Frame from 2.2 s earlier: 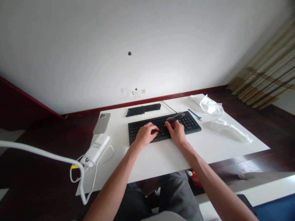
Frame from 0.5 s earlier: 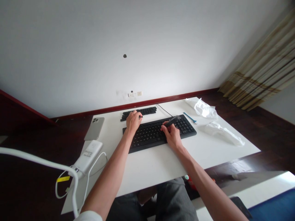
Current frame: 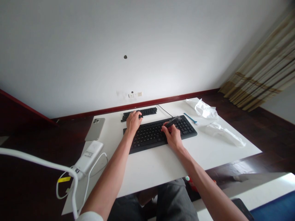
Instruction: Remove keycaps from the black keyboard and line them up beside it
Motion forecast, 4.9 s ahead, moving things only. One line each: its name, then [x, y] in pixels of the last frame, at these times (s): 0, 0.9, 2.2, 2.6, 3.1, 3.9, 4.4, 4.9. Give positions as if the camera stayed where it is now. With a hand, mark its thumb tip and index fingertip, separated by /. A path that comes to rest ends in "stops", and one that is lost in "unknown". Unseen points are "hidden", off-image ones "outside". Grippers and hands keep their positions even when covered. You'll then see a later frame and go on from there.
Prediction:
black keycap puller tool: [172, 122] [172, 122] [169, 122] [168, 122] [167, 124] [169, 124] [166, 129] [161, 126]
left hand: [141, 118]/[141, 116] [143, 117]/[143, 116] [163, 143]/[157, 136] [162, 143]/[157, 137] [162, 143]/[157, 135] [160, 138]/[158, 136] stops
right hand: [163, 126]/[163, 125] [163, 126]/[163, 125] [161, 128]/[161, 129] [160, 129]/[159, 129] [161, 128]/[158, 131] [160, 130]/[160, 131] [159, 134]/[158, 133] [157, 133]/[159, 134]

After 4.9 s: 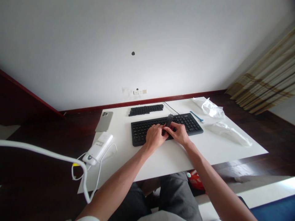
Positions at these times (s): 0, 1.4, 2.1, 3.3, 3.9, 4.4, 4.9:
black keycap puller tool: [169, 121] [171, 116] [177, 116] [174, 115] [174, 115] [174, 115] [178, 115]
black keycap: hidden [163, 131] [161, 131] [152, 113] stops
left hand: [166, 132]/[165, 130] [166, 133]/[165, 130] [164, 130]/[164, 131] [152, 114]/[154, 113] [151, 113]/[151, 113] [150, 113]/[150, 112] [153, 112]/[153, 111]
right hand: [165, 128]/[166, 129] [166, 123]/[167, 126] [170, 122]/[172, 128] [168, 122]/[172, 129] [168, 122]/[172, 129] [168, 122]/[172, 129] [171, 121]/[172, 126]

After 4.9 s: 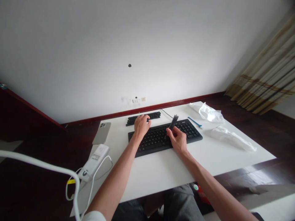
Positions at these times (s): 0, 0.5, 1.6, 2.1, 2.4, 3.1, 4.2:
black keycap puller tool: [173, 122] [180, 124] [175, 125] [176, 125] [175, 125] [176, 127] [172, 128]
left hand: [149, 121]/[149, 120] [169, 146]/[165, 136] [170, 147]/[165, 139] [169, 148]/[165, 139] [169, 148]/[165, 139] [169, 147]/[165, 140] [167, 140]/[165, 139]
right hand: [167, 129]/[169, 135] [173, 127]/[172, 125] [168, 130]/[168, 133] [168, 130]/[168, 134] [167, 130]/[167, 132] [167, 133]/[168, 137] [167, 134]/[166, 133]

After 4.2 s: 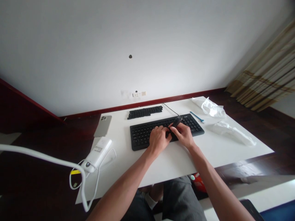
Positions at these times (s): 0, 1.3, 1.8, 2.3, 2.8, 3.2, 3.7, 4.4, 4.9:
black keycap puller tool: [176, 122] [174, 117] [174, 116] [176, 117] [184, 118] [174, 120] stops
black keycap: hidden hidden [166, 132] [164, 132] [159, 129] [148, 122] [153, 116] [152, 114] [152, 113]
left hand: [169, 134]/[168, 133] [169, 133]/[168, 132] [169, 134]/[168, 131] [167, 134]/[167, 132] [162, 130]/[162, 128] [151, 122]/[150, 120] [153, 117]/[153, 116] [152, 115]/[152, 113] [152, 115]/[152, 112]
right hand: [171, 128]/[169, 127] [169, 124]/[170, 127] [169, 122]/[171, 127] [171, 123]/[173, 128] [181, 123]/[178, 123] [175, 125]/[173, 126] stops

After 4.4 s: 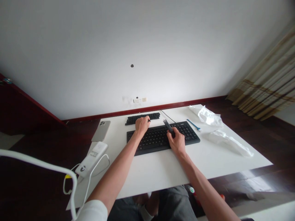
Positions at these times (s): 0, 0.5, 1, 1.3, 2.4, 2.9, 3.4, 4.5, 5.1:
black keycap puller tool: [169, 127] [169, 127] [178, 123] [180, 123] [181, 134] [182, 135] [181, 134] [178, 132] [170, 131]
left hand: [149, 121]/[149, 120] [149, 121]/[149, 118] [164, 135]/[162, 131] [170, 148]/[165, 138] [170, 148]/[165, 139] [170, 148]/[165, 139] [170, 142]/[168, 138] [168, 142]/[167, 139] [167, 140]/[165, 139]
right hand: [169, 132]/[168, 133] [170, 132]/[169, 133] [176, 129]/[172, 130] [175, 128]/[172, 127] [172, 135]/[173, 134] [173, 135]/[173, 135] [172, 136]/[172, 136] [170, 137]/[171, 134] [166, 137]/[168, 137]

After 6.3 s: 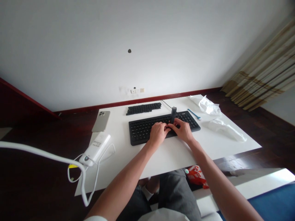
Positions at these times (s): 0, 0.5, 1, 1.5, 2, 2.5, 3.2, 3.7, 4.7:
black keycap puller tool: [173, 115] [179, 116] [180, 116] [181, 115] [182, 116] [181, 116] [184, 115] [193, 117] [193, 117]
black keycap: [166, 128] [165, 128] [151, 115] [154, 111] stops
left hand: [170, 129]/[168, 129] [169, 130]/[169, 128] [154, 116]/[154, 115] [155, 113]/[155, 112] [154, 113]/[154, 111] [153, 111]/[153, 110] [158, 110]/[156, 109] [178, 133]/[174, 125] [178, 135]/[175, 126]
right hand: [169, 124]/[170, 124] [172, 121]/[173, 120] [173, 121]/[173, 120] [174, 121]/[173, 120] [173, 120]/[173, 120] [173, 120]/[173, 120] [175, 120]/[174, 120] [184, 117]/[180, 117] [185, 119]/[181, 125]

